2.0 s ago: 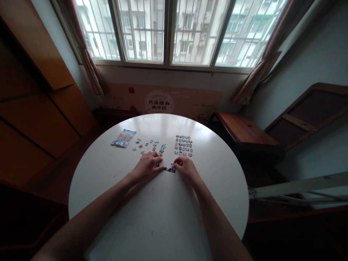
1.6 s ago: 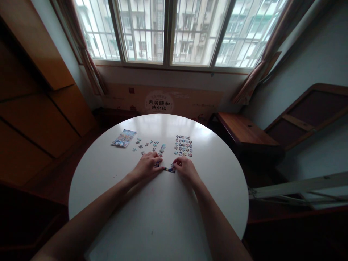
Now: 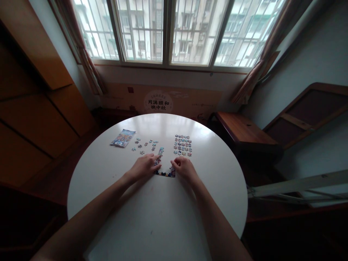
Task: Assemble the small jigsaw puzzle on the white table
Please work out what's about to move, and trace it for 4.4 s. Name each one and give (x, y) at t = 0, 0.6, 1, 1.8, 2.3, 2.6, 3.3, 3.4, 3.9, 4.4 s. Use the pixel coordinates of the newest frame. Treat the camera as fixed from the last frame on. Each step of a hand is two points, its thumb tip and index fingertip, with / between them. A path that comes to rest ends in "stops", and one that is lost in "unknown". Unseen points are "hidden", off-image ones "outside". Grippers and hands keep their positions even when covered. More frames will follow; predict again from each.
right hand: (172, 161)/(174, 167) (174, 158)/(176, 164) (179, 157)/(179, 163) (170, 162)/(171, 169) (175, 160)/(176, 165) stops

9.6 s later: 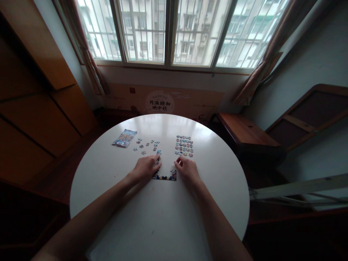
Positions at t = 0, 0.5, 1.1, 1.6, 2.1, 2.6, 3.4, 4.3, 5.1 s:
small jigsaw piece: (138, 142) (138, 142) (138, 142) (138, 142) (138, 142) (138, 142) (135, 145) (132, 146) (131, 148)
left hand: (161, 163)/(160, 156) (161, 163)/(160, 156) (161, 163)/(161, 156) (161, 164)/(161, 156) (162, 164)/(161, 156) (140, 145)/(139, 140) (137, 147)/(136, 143) (133, 148)/(132, 149) (132, 150)/(131, 149)

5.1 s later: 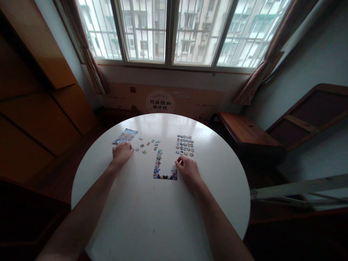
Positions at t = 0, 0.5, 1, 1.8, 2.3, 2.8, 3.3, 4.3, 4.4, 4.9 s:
small jigsaw piece: (132, 147) (133, 150) (132, 149) (165, 161) (175, 163) (174, 166) stops
left hand: (133, 149)/(131, 149) (134, 151)/(131, 150) (133, 151)/(132, 147) (167, 163)/(166, 161) (167, 166)/(163, 166) (169, 177)/(174, 172) (169, 177)/(174, 173) (170, 176)/(173, 173) (170, 176)/(173, 170) (160, 160)/(160, 155)
right hand: (176, 161)/(177, 164) (176, 161)/(177, 164) (176, 161)/(177, 164) (167, 164)/(165, 163) (176, 162)/(174, 162) (175, 165)/(174, 165) (175, 166)/(174, 166) (176, 165)/(175, 163) (177, 163)/(177, 162) (176, 163)/(176, 166)

